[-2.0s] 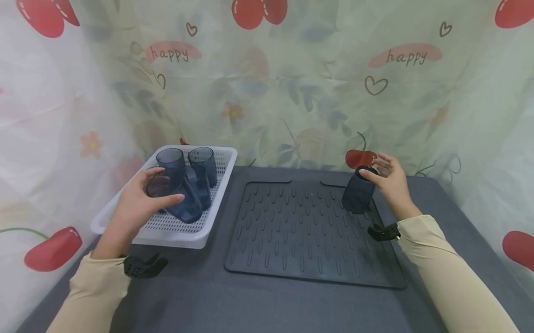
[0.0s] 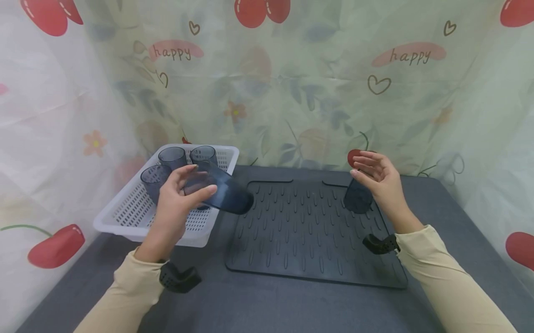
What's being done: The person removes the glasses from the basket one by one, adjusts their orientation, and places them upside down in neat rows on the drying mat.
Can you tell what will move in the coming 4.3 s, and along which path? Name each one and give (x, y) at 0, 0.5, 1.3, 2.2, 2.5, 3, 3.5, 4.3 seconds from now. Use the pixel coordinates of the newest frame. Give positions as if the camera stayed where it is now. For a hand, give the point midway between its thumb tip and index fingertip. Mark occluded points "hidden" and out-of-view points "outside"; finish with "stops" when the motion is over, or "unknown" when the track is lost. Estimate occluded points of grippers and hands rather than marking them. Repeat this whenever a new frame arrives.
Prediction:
dark blue translucent glass: (221, 189) (236, 193) (252, 197) (265, 200) (268, 201) (273, 201) (276, 201) (279, 200)
left hand: (208, 176) (221, 179) (236, 183) (249, 186) (252, 188) (256, 188) (259, 187) (263, 187)
right hand: (353, 162) (349, 166) (338, 172) (331, 178) (329, 179) (324, 185) (315, 192) (303, 201)

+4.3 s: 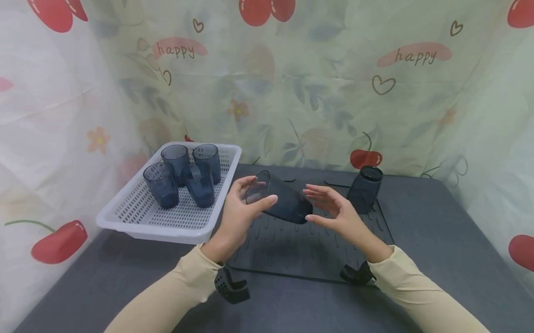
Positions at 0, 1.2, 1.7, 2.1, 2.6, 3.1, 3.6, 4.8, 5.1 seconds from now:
dark blue translucent glass: (281, 200) (286, 202) (288, 202) (289, 205) (291, 211) (297, 215) (299, 216) (311, 212) (314, 207)
left hand: (265, 186) (270, 188) (272, 189) (275, 195) (277, 213) (288, 222) (294, 225) (278, 225) (278, 232)
right hand: (305, 201) (298, 208) (299, 210) (305, 210) (314, 203) (307, 198) (306, 197) (317, 193) (319, 187)

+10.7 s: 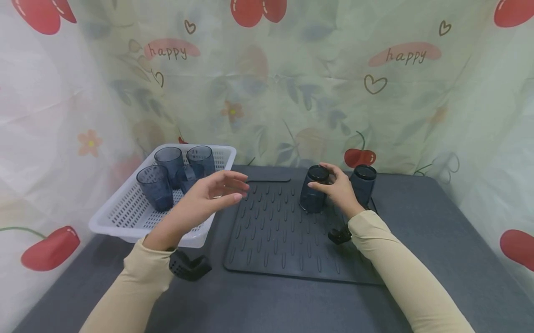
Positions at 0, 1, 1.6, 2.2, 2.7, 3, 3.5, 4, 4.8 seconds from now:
left hand: (246, 187) (192, 159) (176, 155) (160, 154) (152, 153) (149, 156) (147, 160) (149, 164) (155, 171)

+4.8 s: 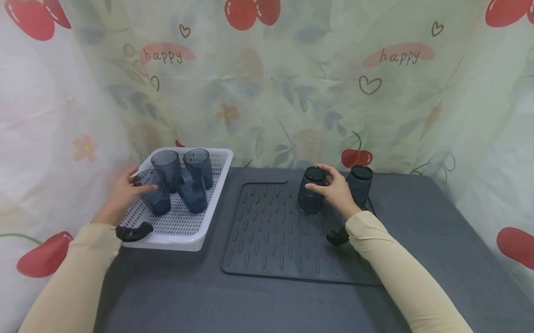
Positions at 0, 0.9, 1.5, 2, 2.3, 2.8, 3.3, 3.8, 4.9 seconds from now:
dark blue translucent glass: (153, 192) (154, 192) (155, 192) (153, 196) (152, 199) (155, 200) (159, 198) (163, 195) (170, 177)

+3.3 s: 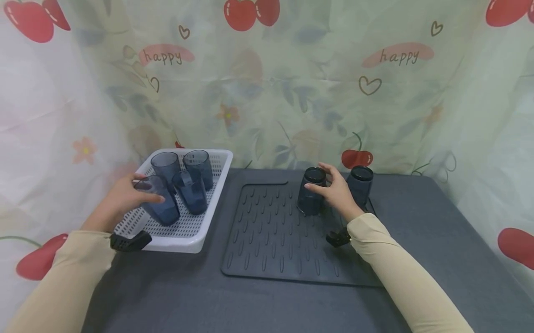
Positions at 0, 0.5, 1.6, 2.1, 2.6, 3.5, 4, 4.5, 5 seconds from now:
dark blue translucent glass: (158, 200) (162, 196) (169, 180) (177, 174) (187, 175) (210, 177) (221, 181) (231, 186) (240, 190)
left hand: (160, 187) (161, 182) (162, 168) (166, 164) (173, 163) (192, 168) (204, 174) (214, 179) (223, 182)
right hand: (311, 173) (313, 171) (321, 167) (322, 165) (322, 162) (321, 165) (319, 170) (314, 177) (307, 183)

